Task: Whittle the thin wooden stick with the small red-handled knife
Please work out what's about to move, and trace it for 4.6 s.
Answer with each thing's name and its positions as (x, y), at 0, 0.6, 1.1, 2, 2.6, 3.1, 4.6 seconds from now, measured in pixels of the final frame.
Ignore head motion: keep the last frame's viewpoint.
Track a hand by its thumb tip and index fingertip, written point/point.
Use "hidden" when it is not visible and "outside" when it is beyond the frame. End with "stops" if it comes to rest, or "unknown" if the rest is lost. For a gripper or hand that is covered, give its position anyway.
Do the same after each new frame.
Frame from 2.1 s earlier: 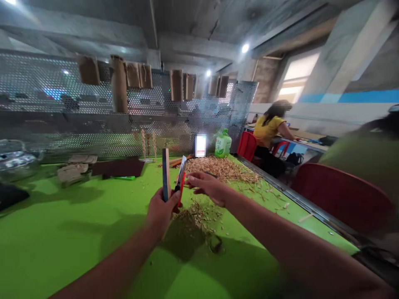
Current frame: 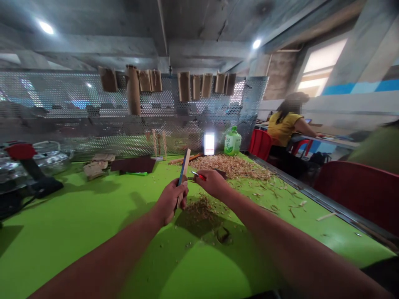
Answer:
thin flat wooden stick: (183, 178) (183, 180) (209, 200) (182, 183) (186, 183) (213, 200) (209, 199)
small red-handled utility knife: (201, 177) (197, 179) (198, 179) (200, 180) (199, 179) (226, 159) (227, 160)
left hand: (189, 183)/(188, 183) (190, 186)/(187, 187) (208, 203)/(207, 196) (189, 188)/(186, 191) (192, 191)/(189, 195) (213, 210)/(214, 203) (212, 214)/(214, 200)

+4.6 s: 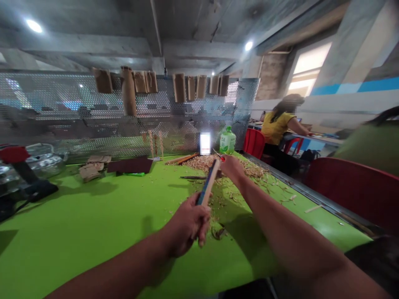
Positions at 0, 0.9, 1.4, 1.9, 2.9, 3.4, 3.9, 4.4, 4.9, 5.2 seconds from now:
thin flat wooden stick: (205, 196) (181, 184) (181, 184) (193, 189) (192, 192) (182, 190) (206, 200) (178, 187) (181, 188) (190, 191)
small red-handled utility knife: (223, 159) (197, 177) (194, 178) (216, 163) (213, 165) (193, 182) (214, 165) (193, 181) (194, 179) (203, 167)
left hand: (208, 210)/(210, 197) (187, 186)/(187, 185) (188, 183)/(186, 187) (197, 195)/(199, 192) (197, 196)/(200, 195) (187, 189)/(186, 193) (207, 203)/(208, 202) (184, 186)/(183, 189) (188, 187)/(187, 191) (198, 196)/(199, 198)
right hand: (218, 162)/(218, 163) (193, 178)/(191, 179) (195, 177)/(192, 177) (216, 165)/(213, 165) (212, 168)/(209, 168) (193, 183)/(191, 184) (211, 168)/(210, 171) (194, 182)/(190, 181) (193, 178)/(193, 178) (204, 171)/(201, 171)

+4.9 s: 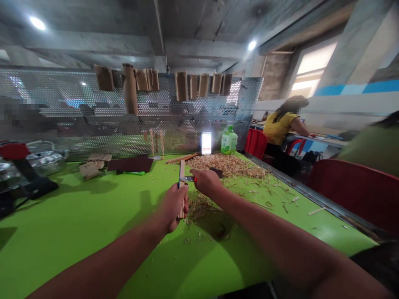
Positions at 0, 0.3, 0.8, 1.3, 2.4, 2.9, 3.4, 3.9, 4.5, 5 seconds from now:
thin flat wooden stick: (181, 188) (191, 191) (182, 190) (179, 189) (178, 192) (178, 191) (179, 192) (180, 193) (183, 195) (209, 213)
small red-handled utility knife: (195, 179) (204, 166) (200, 173) (195, 178) (192, 180) (192, 180) (191, 182) (192, 182) (195, 180) (214, 167)
left hand: (189, 187)/(187, 191) (199, 196)/(200, 198) (188, 187)/(187, 191) (185, 188)/(185, 190) (186, 191)/(184, 195) (187, 191)/(184, 195) (187, 190)/(185, 194) (187, 189)/(186, 198) (190, 192)/(190, 200) (208, 207)/(207, 212)
right hand: (194, 177)/(193, 178) (204, 171)/(202, 170) (197, 174)/(197, 174) (191, 178)/(191, 176) (192, 182)/(191, 183) (193, 182)/(191, 183) (193, 182)/(189, 182) (194, 181)/(191, 182) (195, 177)/(194, 179) (216, 168)/(213, 170)

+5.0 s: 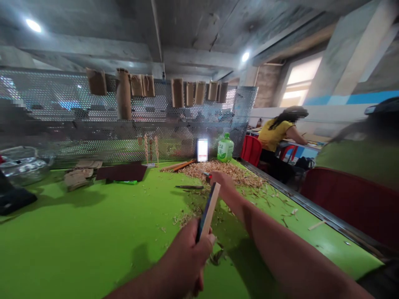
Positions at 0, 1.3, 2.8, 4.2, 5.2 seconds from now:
thin flat wooden stick: (204, 230) (176, 201) (180, 206) (180, 210) (175, 204)
small red-handled utility knife: (210, 176) (189, 193) (191, 186) (194, 181) (189, 191)
left hand: (204, 224)/(203, 228) (183, 198)/(183, 202) (187, 202)/(186, 208) (187, 203)/(188, 208) (183, 200)/(183, 203)
right hand: (212, 178)/(209, 179) (190, 192)/(187, 193) (194, 186)/(192, 188) (196, 184)/(194, 186) (190, 192)/(187, 192)

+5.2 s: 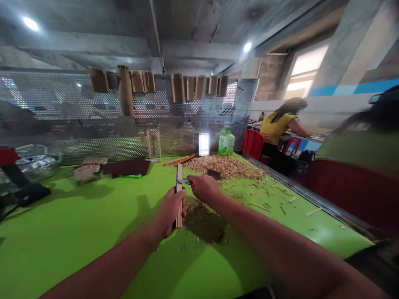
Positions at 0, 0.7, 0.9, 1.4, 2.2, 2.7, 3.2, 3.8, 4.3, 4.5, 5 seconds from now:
thin flat wooden stick: (179, 194) (207, 215) (186, 201) (178, 194) (177, 193) (189, 196) (182, 201) (163, 172) (172, 180) (177, 184) (180, 180)
small red-handled utility knife: (191, 183) (213, 166) (209, 166) (189, 185) (195, 176) (207, 167) (199, 178) (188, 185) (196, 178) (193, 181) (190, 181)
left hand: (186, 191)/(186, 194) (210, 212)/(210, 215) (194, 198)/(195, 202) (185, 190)/(184, 193) (182, 189)/(182, 193) (193, 194)/(195, 193) (192, 196)/(188, 203) (178, 177)/(180, 178) (176, 181)/(176, 181) (181, 186)/(179, 184) (187, 193)/(185, 188)
right hand: (192, 183)/(190, 184) (212, 169)/(212, 170) (212, 168)/(209, 167) (190, 186)/(188, 187) (196, 180)/(191, 177) (208, 169)/(207, 171) (196, 181)/(189, 176) (179, 193)/(184, 194) (188, 179)/(186, 179) (189, 181)/(189, 184) (192, 181)/(192, 184)

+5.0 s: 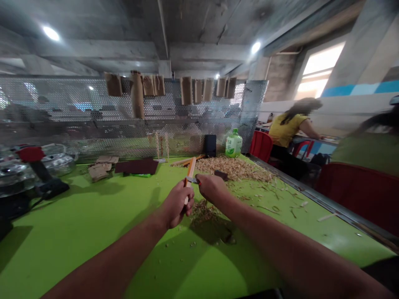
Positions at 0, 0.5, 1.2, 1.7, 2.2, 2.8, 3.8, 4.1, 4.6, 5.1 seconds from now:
thin flat wooden stick: (189, 180) (210, 192) (192, 197) (185, 189) (190, 193) (187, 192) (198, 196) (189, 193) (190, 194) (198, 196)
small red-handled utility knife: (197, 181) (202, 182) (211, 182) (196, 186) (200, 178) (206, 171) (221, 165) (204, 174) (200, 178) (220, 165)
left hand: (195, 192)/(193, 188) (213, 205)/(210, 186) (200, 195)/(200, 193) (195, 192)/(194, 185) (196, 194)/(196, 186) (194, 193)/(193, 184) (204, 198)/(201, 190) (194, 192)/(194, 185) (197, 193)/(197, 184) (206, 200)/(202, 191)
right hand: (200, 181)/(199, 185) (221, 168)/(220, 171) (201, 168)/(203, 177) (198, 187)/(195, 188) (203, 178)/(202, 180) (209, 174)/(205, 173) (222, 169)/(220, 169) (206, 178)/(202, 177) (203, 178)/(202, 180) (223, 169)/(221, 169)

